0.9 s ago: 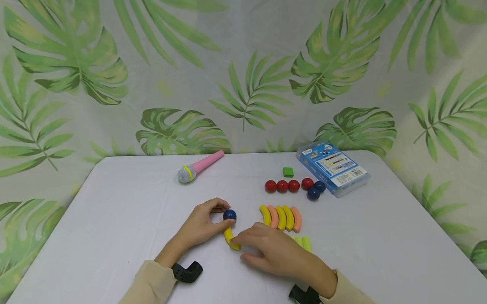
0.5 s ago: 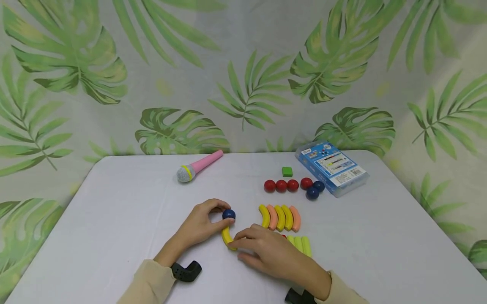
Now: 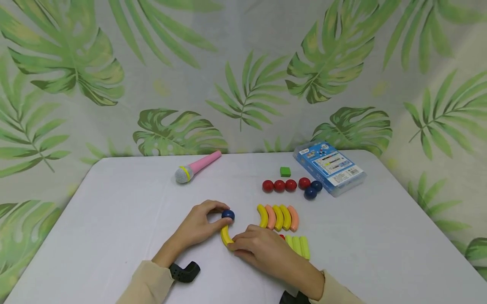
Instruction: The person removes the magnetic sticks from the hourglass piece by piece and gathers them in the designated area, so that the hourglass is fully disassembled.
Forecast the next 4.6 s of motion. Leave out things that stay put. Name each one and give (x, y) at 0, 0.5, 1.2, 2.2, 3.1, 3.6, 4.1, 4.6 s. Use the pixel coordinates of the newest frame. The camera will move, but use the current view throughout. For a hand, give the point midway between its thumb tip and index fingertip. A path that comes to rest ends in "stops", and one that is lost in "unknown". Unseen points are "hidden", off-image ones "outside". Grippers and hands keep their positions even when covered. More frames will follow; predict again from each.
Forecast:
yellow curved magnetic stick: (227, 238) (225, 244) (240, 238) (304, 212) (311, 223) (310, 222) (302, 218) (302, 218)
right hand: (234, 250) (236, 254) (249, 238) (310, 203) (312, 210) (309, 219) (303, 214) (302, 215)

